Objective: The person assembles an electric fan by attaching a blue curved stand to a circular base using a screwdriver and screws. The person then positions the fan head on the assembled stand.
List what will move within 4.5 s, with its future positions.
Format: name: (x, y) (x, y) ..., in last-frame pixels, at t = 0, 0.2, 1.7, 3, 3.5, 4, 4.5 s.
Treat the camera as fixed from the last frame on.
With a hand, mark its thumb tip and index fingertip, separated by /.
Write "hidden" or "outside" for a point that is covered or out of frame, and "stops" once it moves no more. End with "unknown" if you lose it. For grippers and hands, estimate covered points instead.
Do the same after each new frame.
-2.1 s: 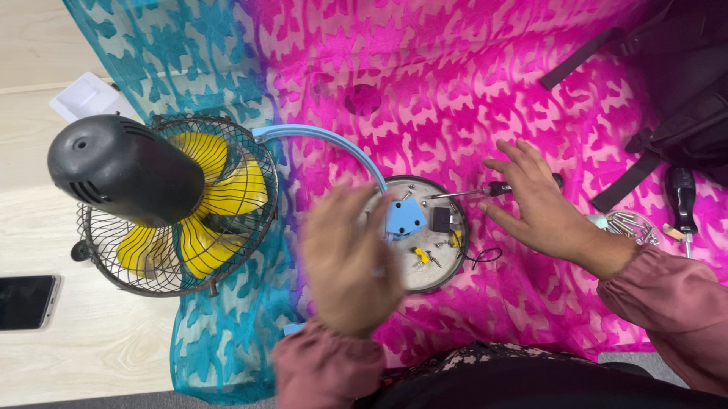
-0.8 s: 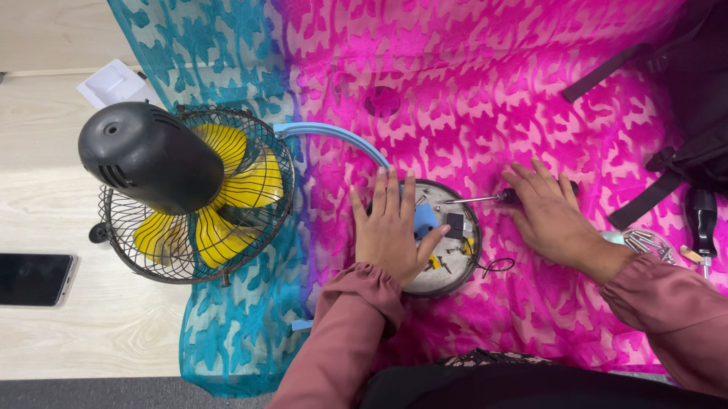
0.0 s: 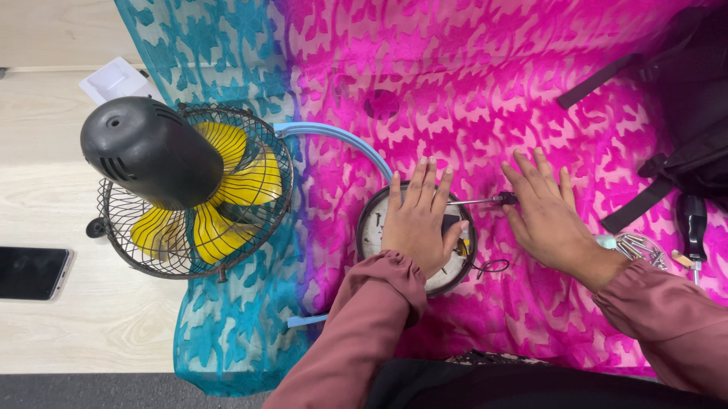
black-handled screwdriver: (507, 199) (507, 199) (504, 197) (500, 204) (498, 208) (488, 199) (447, 218)
blue curved fan stand: (387, 173) (387, 173) (387, 173) (387, 173) (387, 173) (444, 196) (439, 195)
round metal fan base: (416, 239) (416, 239) (417, 237) (418, 224) (428, 219) (438, 210) (438, 207)
left hand: (468, 223)/(446, 168) (467, 242)/(439, 174) (454, 286)/(422, 193) (379, 235)/(356, 222) (373, 237)/(368, 214) (418, 238)/(408, 225) (357, 238)/(348, 225)
right hand: (507, 210)/(508, 165) (509, 213)/(507, 168) (513, 211)/(501, 182) (485, 215)/(492, 225) (487, 227)/(491, 218) (464, 217)/(482, 223) (431, 231)/(440, 228)

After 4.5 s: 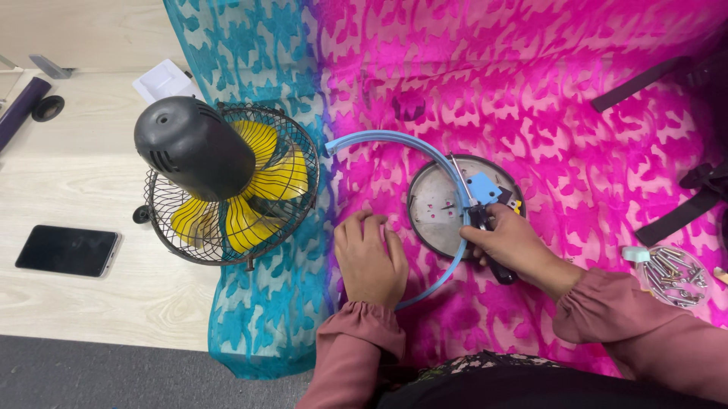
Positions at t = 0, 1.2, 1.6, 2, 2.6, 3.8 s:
black-handled screwdriver: (479, 217) (597, 180) (637, 183) (653, 155) (704, 152) (525, 213)
blue curved fan stand: (474, 191) (584, 160) (625, 161) (648, 135) (663, 126) (671, 132)
left hand: (389, 229)/(381, 216) (430, 220)/(412, 194) (451, 243)/(433, 212) (450, 244)/(429, 210) (427, 226)/(404, 209) (410, 217)/(410, 216)
right hand: (462, 229)/(471, 227) (575, 187)/(561, 197) (616, 188)/(604, 197) (628, 156)/(623, 165) (664, 150)/(677, 161) (506, 223)/(509, 234)

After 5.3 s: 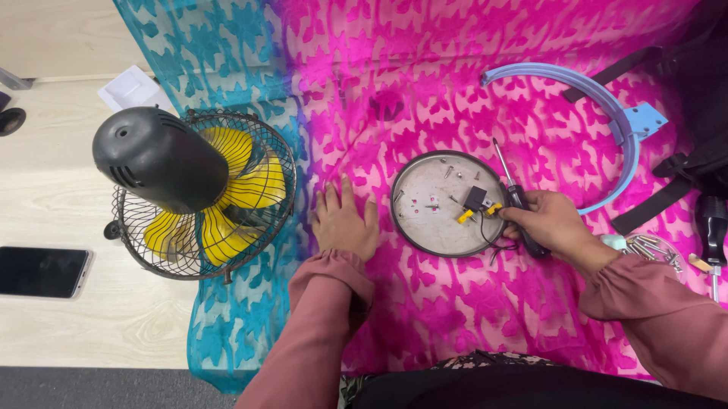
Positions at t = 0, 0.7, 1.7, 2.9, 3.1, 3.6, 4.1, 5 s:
black-handled screwdriver: (516, 197) (598, 160) (575, 156) (528, 158) (548, 129) (602, 96) (539, 152) (560, 173)
round metal fan base: (449, 204) (527, 142) (545, 109) stops
left hand: (372, 198)/(342, 173) (369, 187)/(323, 149) (363, 182)/(319, 149) (445, 244)/(409, 193) stops
right hand: (505, 213)/(505, 212) (581, 167)/(582, 171) (543, 167)/(560, 174) (504, 179)/(516, 175) (518, 144)/(528, 142) (572, 91)/(576, 90) (534, 171)/(521, 155) (540, 183)/(559, 160)

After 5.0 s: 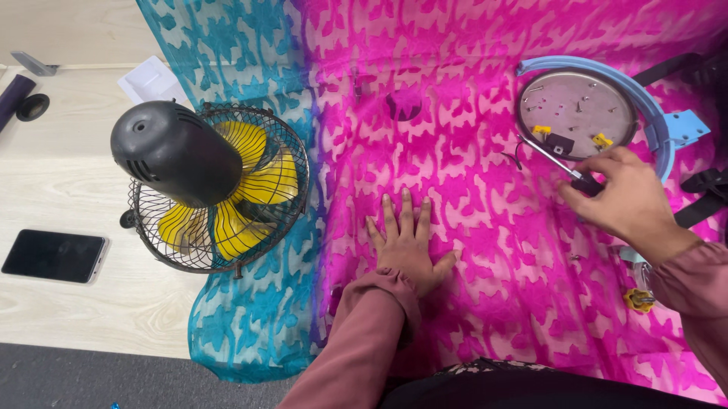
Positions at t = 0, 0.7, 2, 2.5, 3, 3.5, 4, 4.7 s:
black-handled screwdriver: (585, 183) (610, 211) (652, 294) (693, 280) outside (656, 215) (558, 215) (705, 226)
yellow knob: (639, 300) (639, 300) hidden hidden (713, 226) (629, 211) (528, 223) (655, 168)
left hand: (455, 253)/(423, 197) (455, 253)/(422, 199) (455, 251)/(420, 198) (456, 250)/(423, 196) (456, 249)/(423, 196) (455, 249)/(422, 195) (518, 252)/(493, 206) (457, 233)/(465, 231)
right hand: (563, 193)/(584, 169) (586, 220)/(624, 215) (623, 296)/(651, 254) (657, 273)/(679, 258) outside/(697, 225) (639, 188)/(626, 213) (531, 208)/(529, 227) (654, 224)/(660, 231)

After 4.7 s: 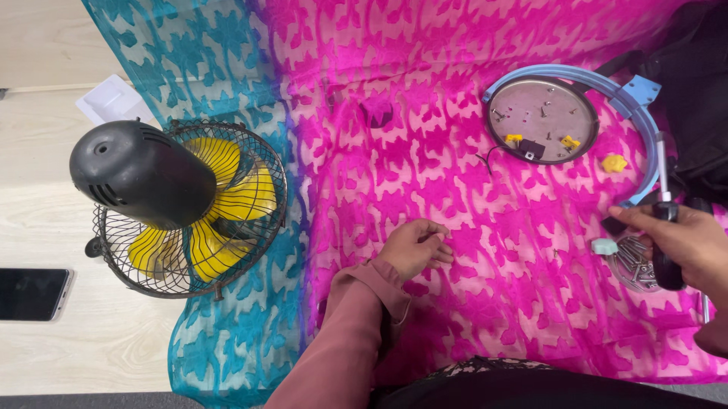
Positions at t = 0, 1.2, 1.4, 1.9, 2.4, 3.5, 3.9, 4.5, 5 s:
black-handled screwdriver: (665, 214) (532, 220) (553, 213) (567, 213) (587, 222) (635, 226) (615, 230) (625, 227) (642, 218)
mint green knob: (604, 247) (435, 221) (321, 217) (96, 319) (118, 300) (150, 279) stops
left hand: (438, 237)/(446, 234) (442, 235)/(440, 208) (336, 219)/(313, 199) (108, 305)/(75, 319) (128, 299)/(107, 308) (429, 196)/(416, 165) (433, 208)/(406, 171) (433, 209)/(406, 172) (428, 213)/(403, 171)
right hand: (620, 215)/(627, 221) (508, 222)/(504, 232) (529, 213)/(527, 225) (544, 211)/(541, 223) (565, 221)/(558, 228) (597, 238)/(612, 235) (578, 242)/(600, 240) (598, 232)/(618, 229) (618, 224)/(634, 213)

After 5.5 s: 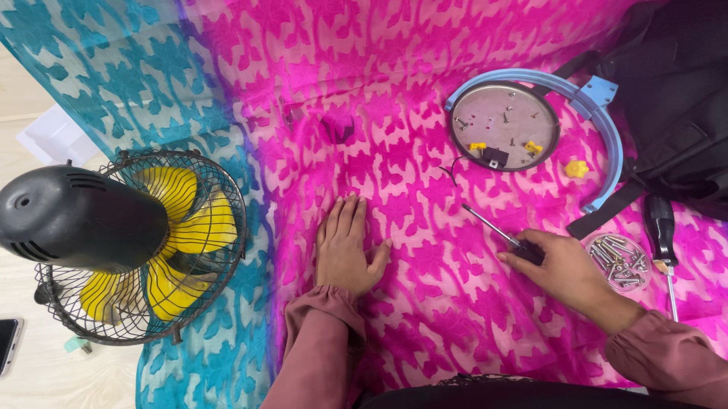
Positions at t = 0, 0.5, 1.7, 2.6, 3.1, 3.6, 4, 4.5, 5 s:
black-handled screwdriver: (527, 250) (512, 248) (533, 241) (534, 238) (531, 240) (588, 172) (606, 128) (562, 166) (566, 167)
left hand: (385, 242)/(357, 198) (384, 243)/(357, 199) (235, 271)/(238, 290) (198, 312)/(190, 312) (297, 255)/(290, 268) (312, 178)/(289, 155) (256, 206)/(265, 229) (88, 312)/(108, 331) (102, 283)/(136, 294)
right hand: (501, 260)/(516, 243) (487, 257)/(503, 243) (524, 261)/(526, 250) (522, 256)/(524, 246) (518, 258)/(524, 246) (569, 181)/(568, 182) (580, 130)/(581, 131) (547, 171)/(546, 155) (551, 171)/(550, 156)

